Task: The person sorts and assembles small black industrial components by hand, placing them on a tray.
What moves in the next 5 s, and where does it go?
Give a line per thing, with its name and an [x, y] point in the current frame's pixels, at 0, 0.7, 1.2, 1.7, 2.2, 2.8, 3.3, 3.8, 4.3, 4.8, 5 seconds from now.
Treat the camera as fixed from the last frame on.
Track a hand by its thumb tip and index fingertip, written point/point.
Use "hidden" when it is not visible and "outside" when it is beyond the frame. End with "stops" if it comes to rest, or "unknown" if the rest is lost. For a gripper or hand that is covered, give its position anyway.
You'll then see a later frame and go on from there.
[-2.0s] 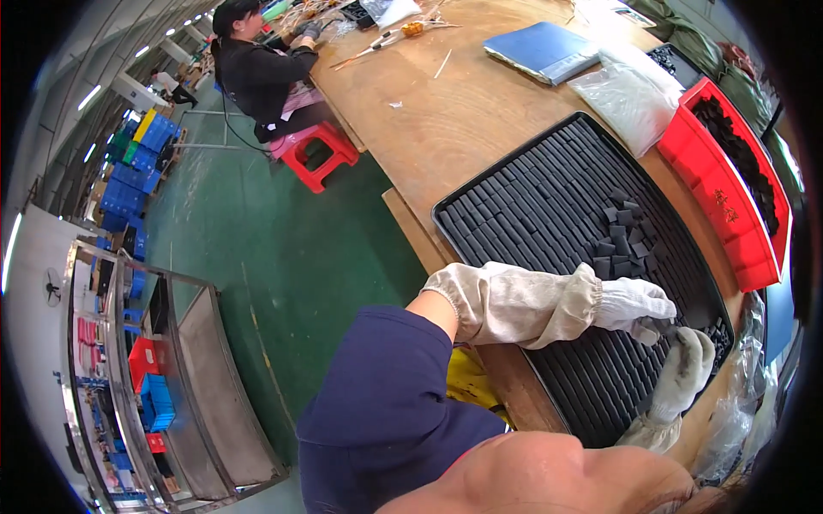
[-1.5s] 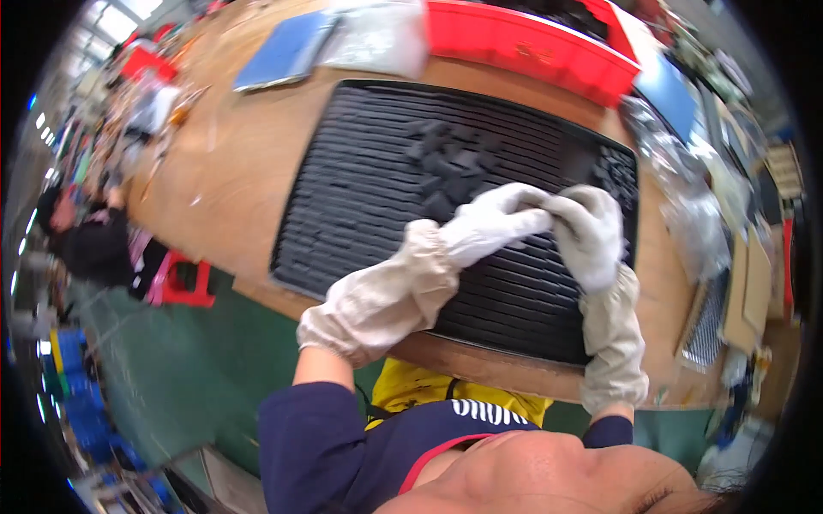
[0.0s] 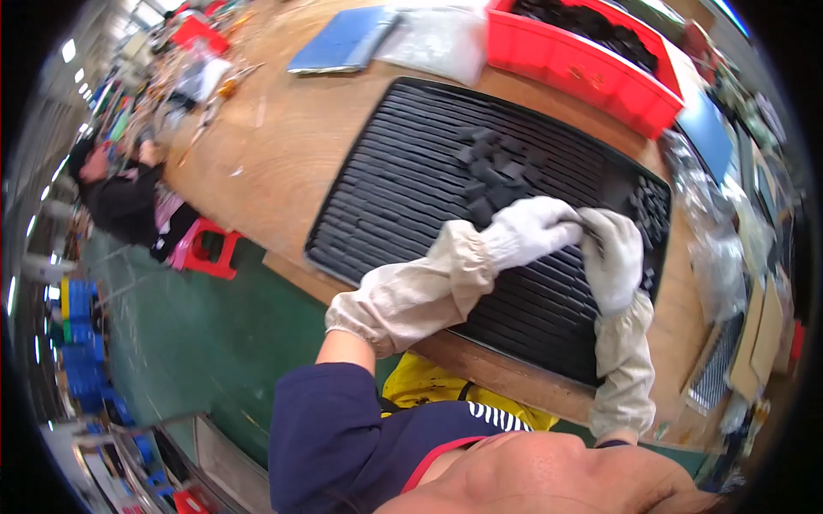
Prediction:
left hand: [576, 234]/[574, 226] [557, 213]/[553, 189] [565, 221]/[568, 218] [575, 221]/[582, 211] [579, 227]/[582, 219] [574, 224]/[576, 213] [583, 228]/[584, 217] [575, 239]/[576, 221] [533, 156]/[534, 141] [482, 124]/[474, 107] [506, 165]/[495, 132]
right hand: [588, 237]/[586, 220] [620, 210]/[611, 191] [624, 207]/[629, 189] [629, 204]/[625, 186] [588, 227]/[585, 213] [594, 221]/[588, 210] [600, 220]/[600, 209] [585, 237]/[579, 216] [616, 200]/[613, 183] [639, 279]/[639, 265] [638, 308]/[639, 298]

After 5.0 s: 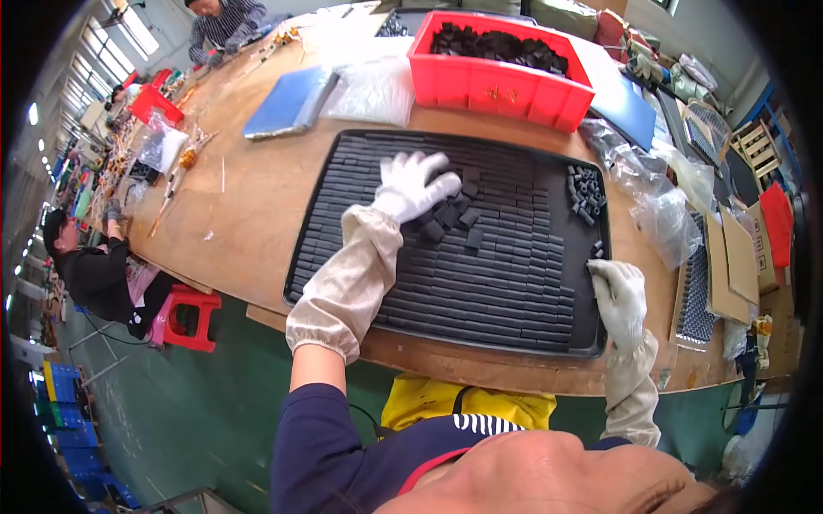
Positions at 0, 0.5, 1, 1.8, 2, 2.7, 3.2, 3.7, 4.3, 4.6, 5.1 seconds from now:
handful of flat black pieces: hidden hidden hidden hidden hidden hidden hidden [411, 178] [385, 182] [366, 168] [502, 193]
left hand: [456, 188]/[441, 161] [444, 186]/[448, 159] [454, 190]/[450, 173] [456, 194]/[453, 185] [456, 193]/[453, 184] [449, 193]/[447, 183] [456, 191]/[454, 183] [402, 150]/[419, 152] [381, 151]/[391, 146] [348, 143]/[383, 142] [493, 164]/[526, 180]
right hand: [600, 278]/[598, 268] [606, 260]/[602, 250] [583, 73]/[581, 63] [537, 74]/[534, 51] [535, 83]/[530, 61] [544, 72]/[543, 57] [570, 52]/[574, 44] [463, 179]/[452, 163] [528, 249]/[528, 207] [554, 250]/[546, 232] [511, 217]/[517, 200]

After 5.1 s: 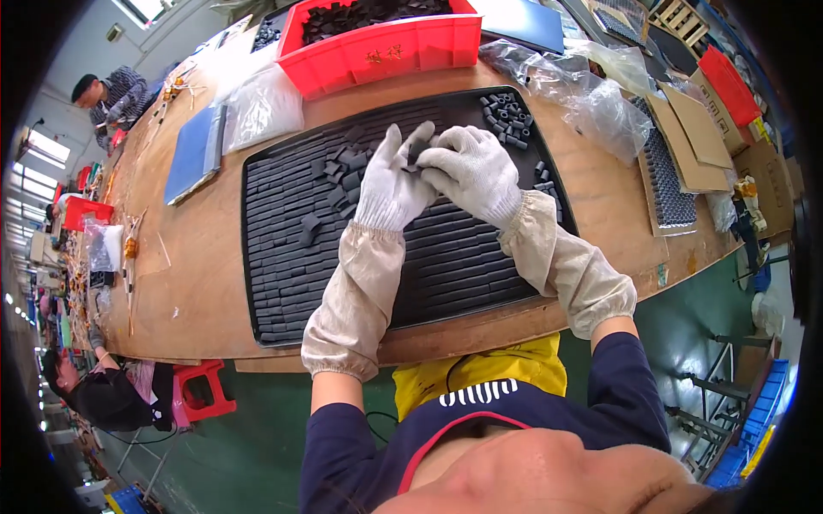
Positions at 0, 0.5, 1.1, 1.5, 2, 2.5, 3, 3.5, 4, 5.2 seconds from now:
handful of flat black pieces: [414, 155] [431, 179] [458, 188] [445, 181] [429, 172] [426, 173] hidden hidden hidden [435, 177]
left hand: [394, 131]/[434, 133] [424, 152]/[441, 156] [450, 169]/[461, 176] [440, 165]/[449, 161] [450, 172]/[449, 161] [444, 173]/[439, 161] [447, 170]/[447, 164] [453, 179]/[449, 169] [450, 166]/[447, 157] [426, 156]/[440, 149]
right hand: [431, 177]/[429, 158] [470, 149]/[467, 138] [464, 165]/[452, 149] [516, 146]/[518, 138] [514, 147]/[517, 136] [467, 163]/[462, 148] [468, 164]/[463, 154] [468, 172]/[460, 157] [508, 170]/[497, 166] [508, 144]/[500, 134]

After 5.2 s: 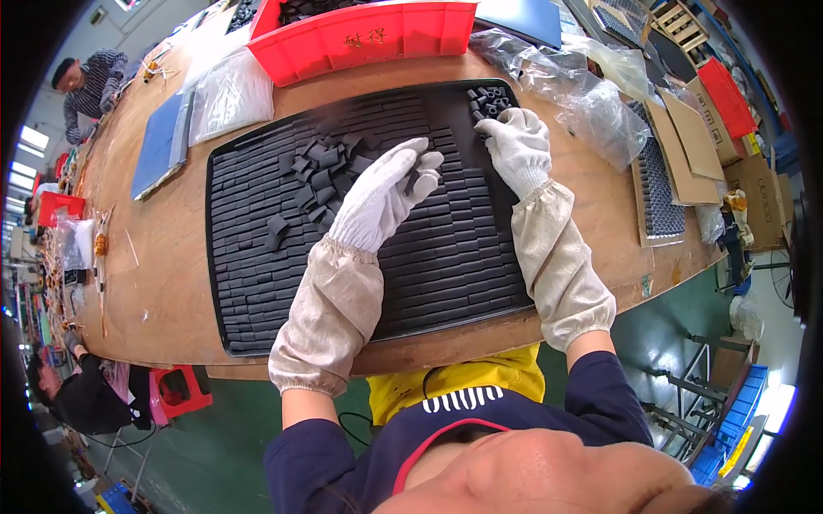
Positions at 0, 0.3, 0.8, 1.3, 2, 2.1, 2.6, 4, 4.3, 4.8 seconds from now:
left hand: [402, 155]/[419, 146] [386, 146]/[417, 147] [414, 157]/[425, 160] [425, 167]/[426, 162] [421, 167]/[425, 162] [420, 167]/[425, 162] [422, 167]/[428, 164] [426, 179]/[431, 152] [422, 180]/[423, 150] [445, 191]/[436, 155]
right hand: [493, 142]/[485, 131] [457, 150]/[456, 130] [449, 162]/[441, 150] [447, 161]/[452, 133] [444, 166]/[439, 150] [443, 167]/[438, 153] [447, 170]/[440, 157] [499, 164]/[491, 146] [499, 164]/[493, 148] [448, 179]/[438, 170]

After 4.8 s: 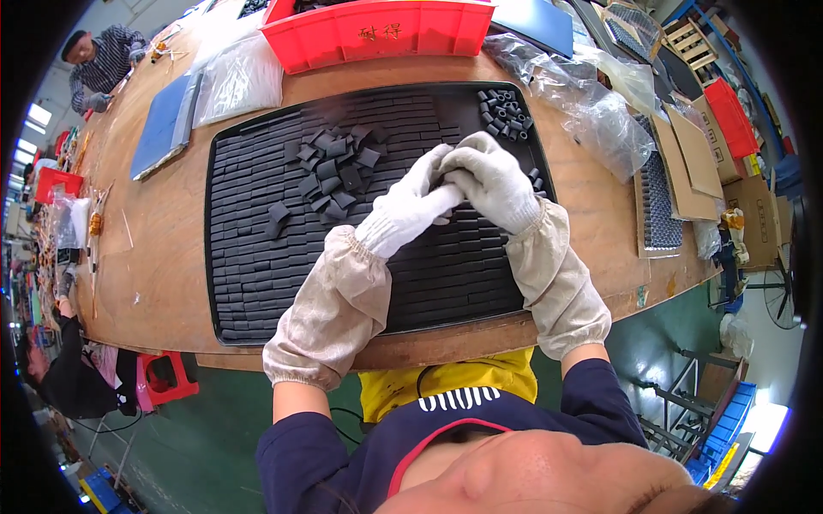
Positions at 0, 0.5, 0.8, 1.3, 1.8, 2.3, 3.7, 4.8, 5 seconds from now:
small black sleeve piece: hidden [459, 153] [456, 158] [445, 159] [443, 166] hidden hidden hidden hidden
left hand: [453, 189]/[445, 153] [447, 168]/[446, 174] [442, 168]/[446, 172] [435, 163]/[439, 167] [440, 169]/[436, 169] [419, 172]/[416, 140] [445, 174]/[438, 169] [438, 171]/[438, 164] [437, 175]/[441, 166]
right hand: [456, 177]/[447, 167] [470, 156]/[462, 142] [469, 154]/[460, 136] [459, 165]/[455, 149] [453, 173]/[447, 154] [496, 154]/[482, 146] [458, 163]/[447, 152] [457, 166]/[449, 156] [453, 170]/[448, 161]

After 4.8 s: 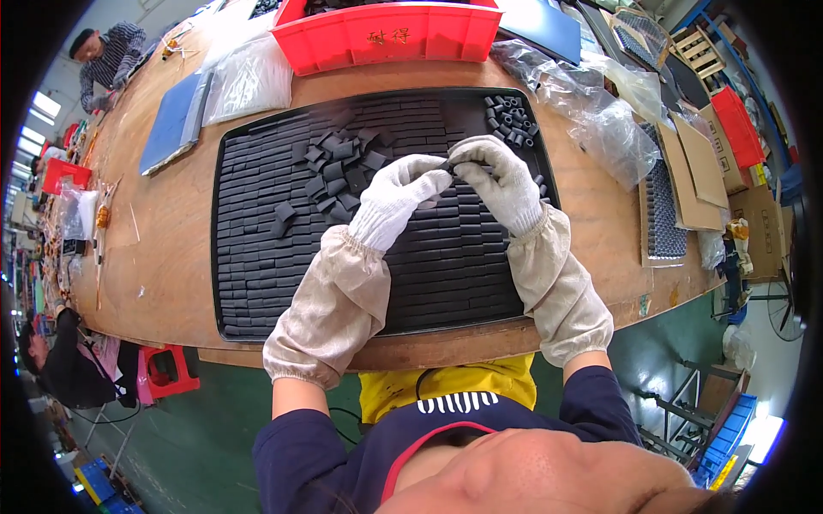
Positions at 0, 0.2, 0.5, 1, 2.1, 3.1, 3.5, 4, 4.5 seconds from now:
left hand: [443, 176]/[444, 170] [443, 179]/[447, 171] [433, 155]/[436, 138] [430, 123]/[431, 107] [483, 334]/[493, 321] [444, 222]/[456, 211] [299, 233]/[284, 203] [281, 206]/[282, 191] [413, 163]/[421, 156]
right hand: [462, 171]/[455, 161] [458, 176]/[454, 166] [511, 128]/[508, 117] [534, 122]/[537, 115] [555, 323]/[551, 318] [524, 151]/[519, 139] [582, 157]/[573, 150] [533, 201]/[533, 189] [509, 189]/[518, 181]

